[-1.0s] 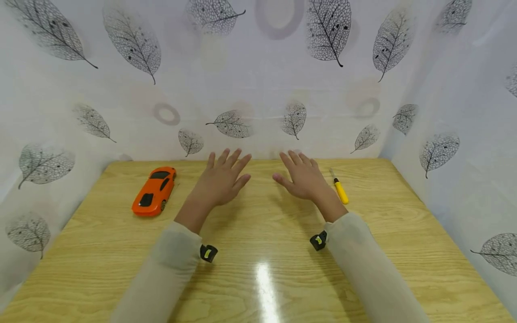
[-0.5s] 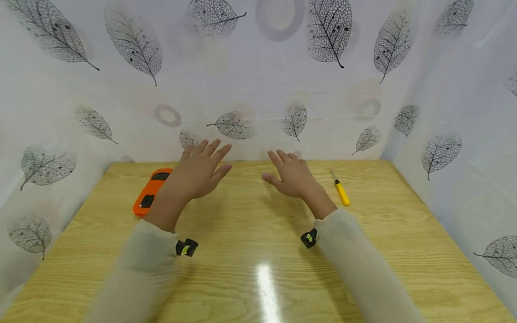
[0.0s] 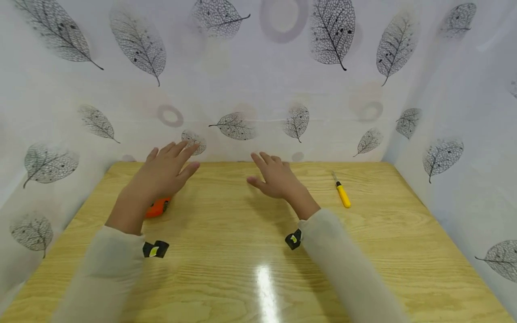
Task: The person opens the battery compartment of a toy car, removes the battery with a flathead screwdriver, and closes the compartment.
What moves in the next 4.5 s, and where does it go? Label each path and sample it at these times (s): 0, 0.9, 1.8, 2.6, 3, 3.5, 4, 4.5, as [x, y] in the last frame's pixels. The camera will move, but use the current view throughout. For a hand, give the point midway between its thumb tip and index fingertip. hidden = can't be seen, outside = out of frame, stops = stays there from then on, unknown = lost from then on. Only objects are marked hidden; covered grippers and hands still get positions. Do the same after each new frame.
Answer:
orange toy car: [158, 208] [158, 208] [158, 208] [156, 189] [157, 188] [158, 189] [163, 191] [173, 192]
left hand: [198, 155] [150, 176] [147, 182] [148, 186] [148, 187] [149, 188] [155, 188] [164, 189]
right hand: [249, 166] [207, 178] [165, 196] [154, 202] [152, 201] [153, 201] [157, 201] [169, 201]

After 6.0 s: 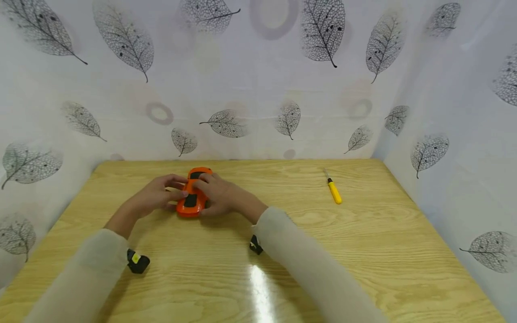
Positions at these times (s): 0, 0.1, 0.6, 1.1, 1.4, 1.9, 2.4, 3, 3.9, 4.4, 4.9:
orange toy car: [195, 191] [197, 191] [211, 191] [226, 193] [236, 193] [251, 193] [256, 192] stops
left hand: [187, 188] [189, 188] [203, 189] [220, 190] [230, 191] [245, 191] [250, 191] [250, 190] [252, 190] [253, 178] [260, 178]
right hand: [192, 201] [195, 201] [209, 201] [227, 203] [239, 204] [256, 203] [262, 203] [259, 204] [267, 202] [287, 203] [284, 222]

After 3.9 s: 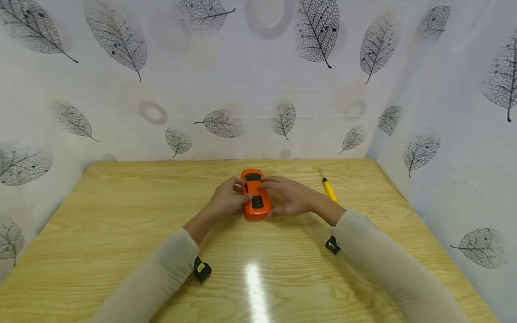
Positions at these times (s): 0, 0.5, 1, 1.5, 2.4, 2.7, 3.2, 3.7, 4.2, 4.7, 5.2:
left hand: [248, 191] [248, 178] [256, 179] [256, 183] [255, 183] [255, 184] [253, 184] [248, 186] [246, 185] [238, 186] [237, 189]
right hand: [262, 202] [283, 203] [280, 222] [256, 235] [245, 215] [246, 214] [249, 214] [254, 213] [257, 212] [251, 201] [254, 200]

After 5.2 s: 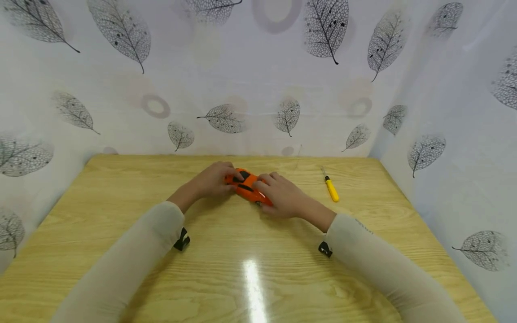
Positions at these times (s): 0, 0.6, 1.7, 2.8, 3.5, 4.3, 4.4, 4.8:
orange toy car: [251, 187] [254, 188] [256, 189] [258, 203] stops
left hand: [239, 186] [244, 193] [246, 195] [245, 209] [238, 218] stops
right hand: [256, 197] [264, 193] [263, 195] [265, 209] [269, 214] [276, 214] stops

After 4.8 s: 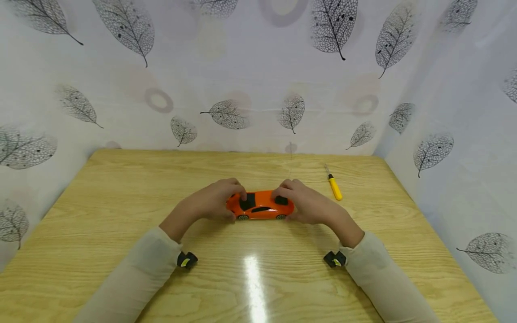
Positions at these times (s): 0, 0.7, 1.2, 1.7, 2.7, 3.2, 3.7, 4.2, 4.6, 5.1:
orange toy car: [261, 205] [260, 206] [261, 208] [261, 202] [260, 193] stops
left hand: [239, 212] [239, 211] [239, 212] [238, 204] [237, 189] [236, 183] [235, 182] [234, 186] [233, 185] [231, 182]
right hand: [278, 211] [280, 210] [280, 212] [281, 203] [284, 191] [284, 184] [283, 187] [283, 187] [284, 188] [280, 192]

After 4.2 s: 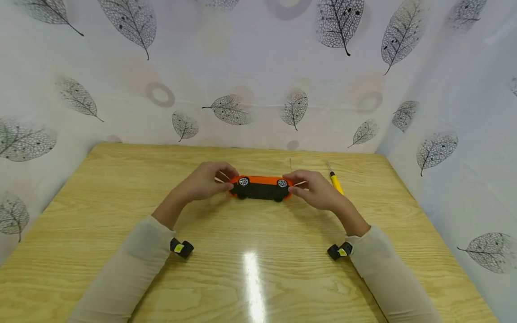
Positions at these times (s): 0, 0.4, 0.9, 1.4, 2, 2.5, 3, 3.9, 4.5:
left hand: [235, 182] [235, 181] [232, 178] [229, 176] [230, 177] [230, 179] [229, 182] [224, 181] [227, 185]
right hand: [285, 184] [286, 185] [282, 189] [279, 193] [281, 188] stops

